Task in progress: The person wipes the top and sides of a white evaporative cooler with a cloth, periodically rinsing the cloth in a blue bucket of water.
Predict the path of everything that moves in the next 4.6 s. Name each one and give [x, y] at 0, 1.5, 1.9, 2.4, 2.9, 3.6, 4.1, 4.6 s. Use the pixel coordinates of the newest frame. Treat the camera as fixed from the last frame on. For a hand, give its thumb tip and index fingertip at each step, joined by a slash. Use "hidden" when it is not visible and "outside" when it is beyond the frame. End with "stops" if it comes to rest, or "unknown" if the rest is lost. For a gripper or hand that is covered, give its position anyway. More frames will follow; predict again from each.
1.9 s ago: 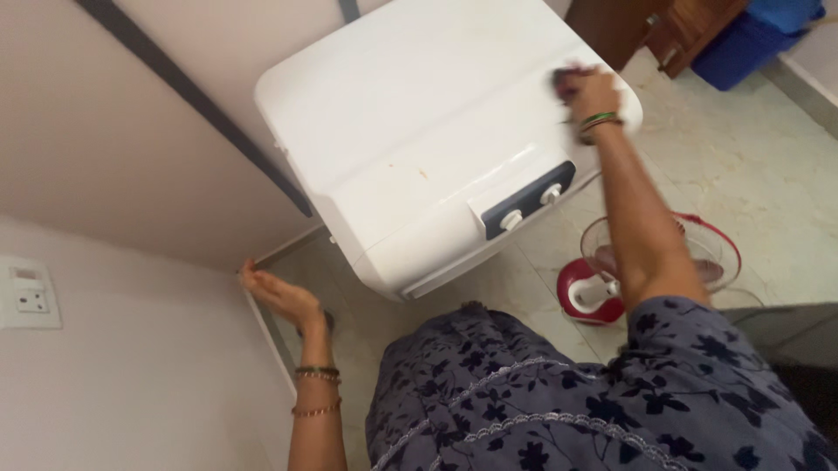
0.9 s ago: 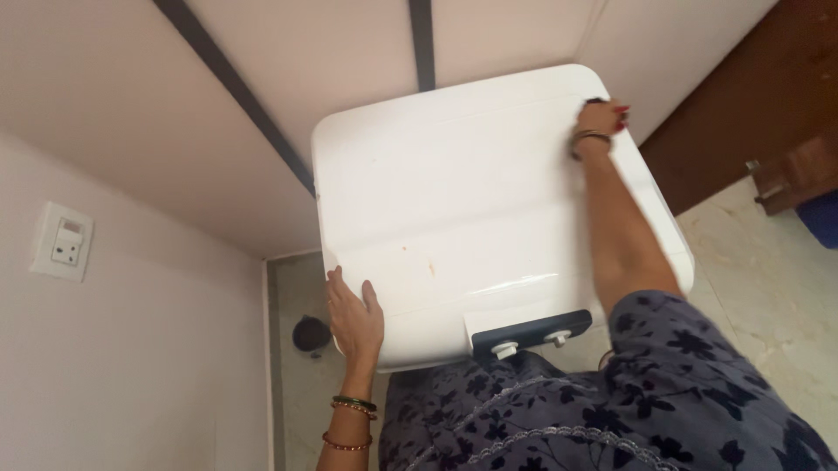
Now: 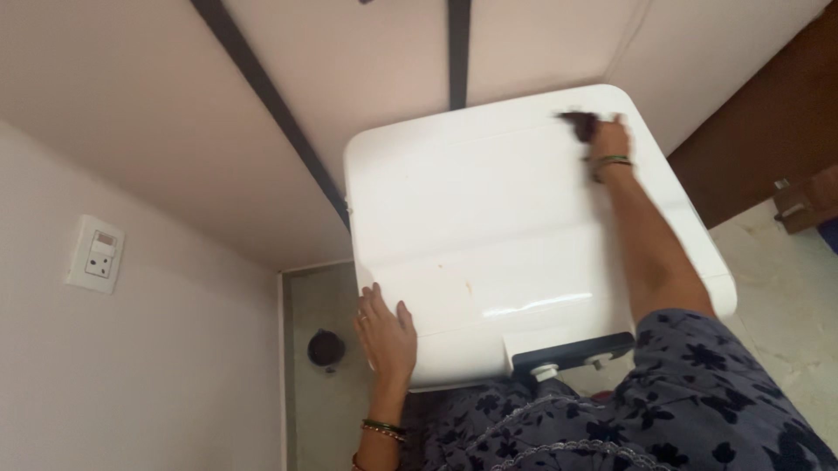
dark red and black cloth: [583, 126] [369, 153] [564, 105] [613, 167] [616, 164] [538, 240] [537, 182] [401, 188]
left hand: [401, 304]/[372, 286] [393, 310]/[361, 290] [384, 312]/[355, 290] [379, 314]/[350, 290] [380, 312]/[352, 289] [383, 305]/[354, 283] [389, 304]/[359, 282] [384, 310]/[356, 288]
right hand: [588, 135]/[589, 131] [378, 150]/[371, 144] [572, 110]/[574, 99] [619, 174]/[623, 173] [627, 165]/[629, 164] [541, 217]/[525, 211] [517, 214]/[526, 178] [400, 207]/[392, 194]

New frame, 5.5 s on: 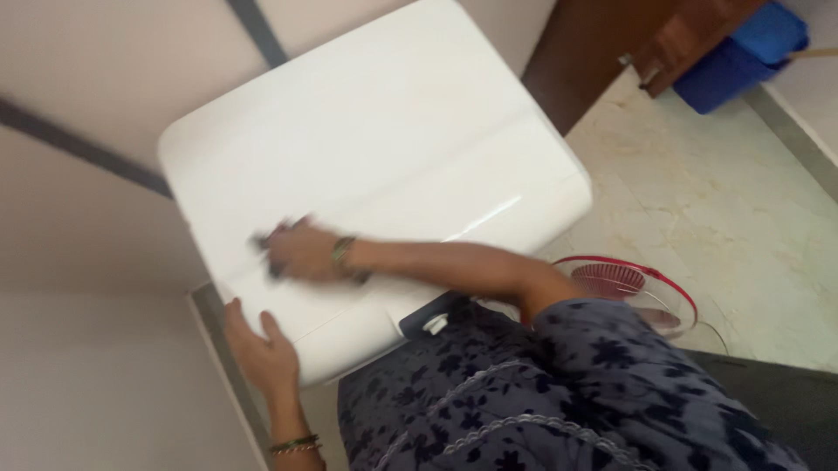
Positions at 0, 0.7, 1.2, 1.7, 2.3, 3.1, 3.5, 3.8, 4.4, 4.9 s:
dark red and black cloth: [278, 250] [544, 166] [271, 333] [580, 252] [540, 300] [319, 275] [320, 240] [335, 256] [316, 240] [322, 235]
left hand: [265, 312]/[232, 299] [262, 326]/[235, 306] [225, 345]/[229, 318] [238, 345]/[229, 323] [239, 336]/[229, 315] [243, 329]/[232, 309] [258, 328]/[228, 314] [258, 327]/[228, 312] [253, 330]/[224, 316] [255, 333]/[226, 318]
right hand: [292, 270]/[286, 261] [533, 190]/[540, 155] [277, 358]/[261, 324] [592, 226]/[582, 231] [580, 293]/[551, 276] [323, 284]/[319, 286] [331, 254]/[327, 241] [334, 271]/[343, 261] [330, 258]/[333, 245] [334, 244]/[340, 225]

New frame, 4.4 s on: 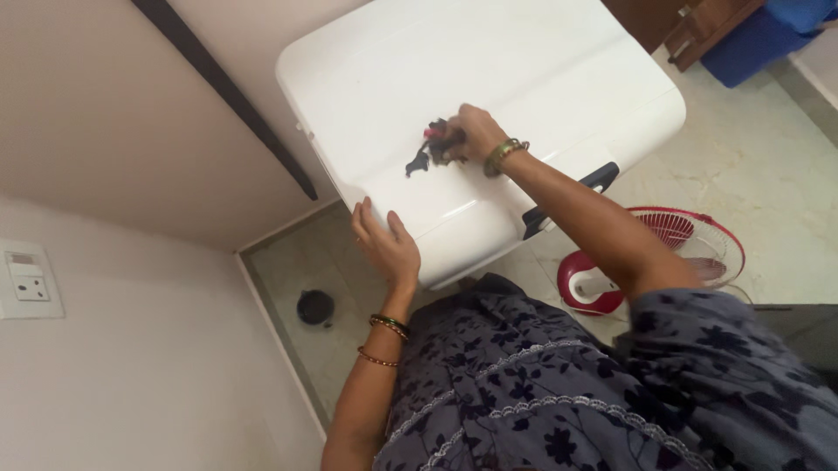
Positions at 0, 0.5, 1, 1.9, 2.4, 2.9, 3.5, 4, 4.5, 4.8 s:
dark red and black cloth: [440, 143] [442, 140] [357, 191] [355, 212] [411, 280] [460, 232] [474, 276] [658, 218] [614, 119] [600, 99]
left hand: [393, 214]/[367, 199] [397, 215]/[370, 200] [390, 221]/[361, 207] [354, 258]/[326, 245] [280, 341]/[268, 341] [346, 266]/[346, 251] [394, 243]/[349, 222] [404, 241]/[360, 220] [421, 191]/[415, 168] [426, 166]/[429, 146]
right hand: [451, 160]/[455, 147] [453, 149]/[460, 132] [361, 202]/[347, 187] [361, 215]/[352, 220] [438, 290]/[421, 291] [454, 250]/[454, 229] [487, 280]/[476, 275] [661, 225]/[665, 204] [633, 126]/[620, 106] [612, 110]/[599, 84]

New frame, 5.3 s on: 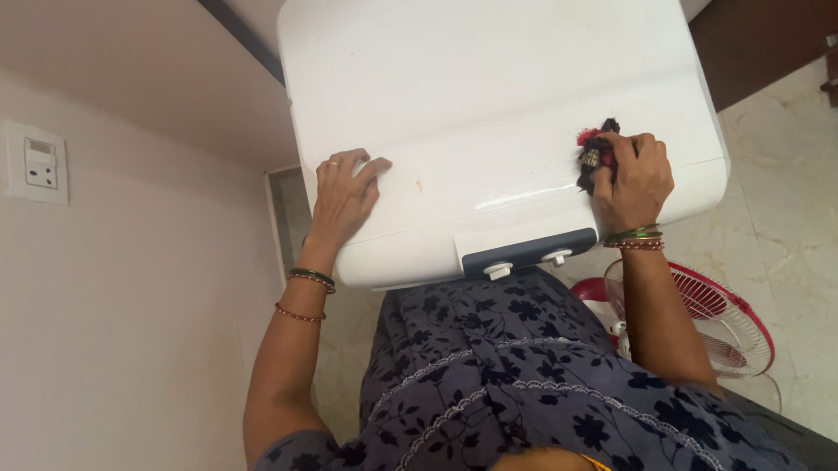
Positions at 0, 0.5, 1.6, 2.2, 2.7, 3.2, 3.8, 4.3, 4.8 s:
dark red and black cloth: [596, 154] [596, 151] [602, 153] [587, 153] [351, 196] [598, 123] [546, 122] [456, 79] [429, 49]
left hand: [372, 184]/[382, 169] [371, 180]/[381, 161] [411, 171]/[410, 174] [334, 181]/[312, 166] [320, 204]/[308, 185] [342, 195]/[320, 179] [323, 198]/[314, 182] [353, 199]/[313, 185] [349, 206]/[317, 191]
right hand: [604, 168]/[606, 142] [606, 165]/[606, 139] [612, 168]/[613, 140] [571, 166]/[595, 126] [356, 216]/[344, 187] [587, 149]/[594, 115] [560, 120]/[546, 114] [429, 107]/[454, 70] [440, 61]/[436, 41]

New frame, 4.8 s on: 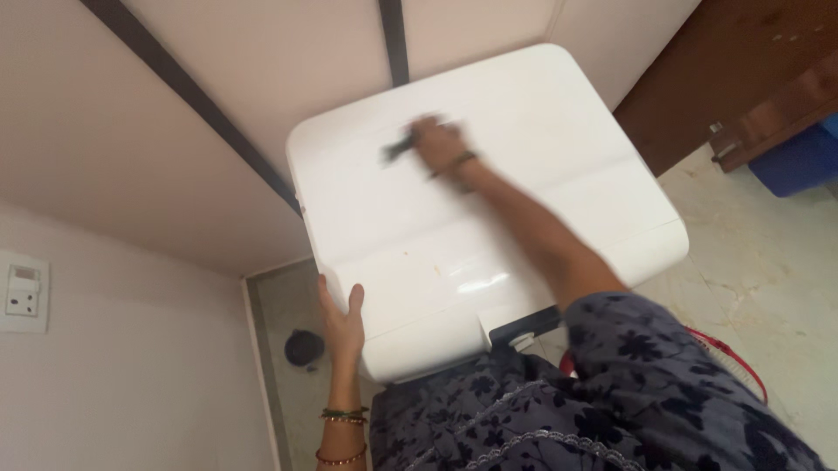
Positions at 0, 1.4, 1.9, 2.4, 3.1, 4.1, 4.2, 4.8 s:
dark red and black cloth: [410, 140] [372, 136] [367, 170] [349, 200] [624, 137] [603, 187] [549, 194] [622, 148]
left hand: [358, 287]/[321, 277] [368, 278]/[331, 270] [370, 280]/[335, 272] [363, 281]/[329, 272] [361, 274]/[330, 262] [366, 265]/[334, 252] [363, 266]/[332, 254] [358, 276]/[328, 266]
right hand: [421, 149]/[415, 134] [364, 155]/[344, 138] [378, 183]/[349, 166] [349, 227]/[341, 225] [631, 141]/[616, 127] [586, 211]/[590, 178] [537, 225]/[536, 201] [617, 161]/[620, 145]

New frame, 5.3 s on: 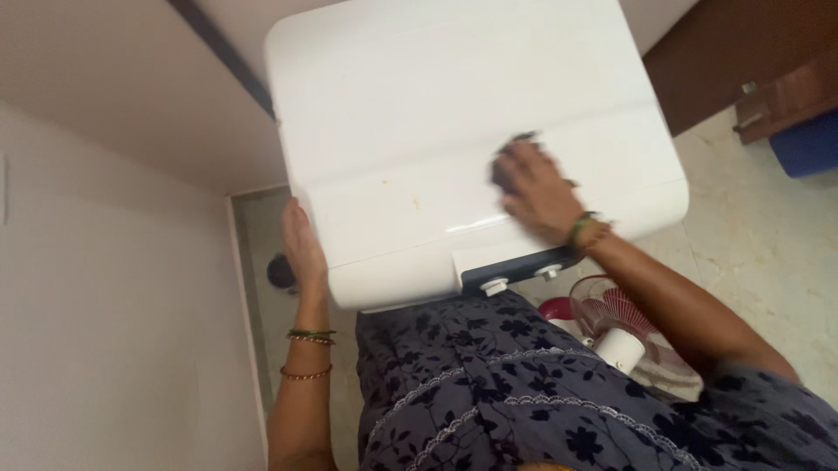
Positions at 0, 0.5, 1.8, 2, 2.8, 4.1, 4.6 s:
dark red and black cloth: [515, 165] [315, 210] hidden hidden hidden [550, 127] [480, 182]
left hand: [296, 210]/[295, 198] [241, 287]/[256, 263] [151, 442]/[156, 437] [145, 455]/[151, 450] [102, 346]/[110, 332] [420, 156]/[412, 131] [433, 152]/[426, 129]
right hand: [504, 200]/[503, 160] [300, 262]/[289, 240] [104, 229]/[145, 236] [126, 239]/[162, 246] [127, 240]/[156, 242] [565, 105]/[575, 93] [587, 123]/[591, 104]

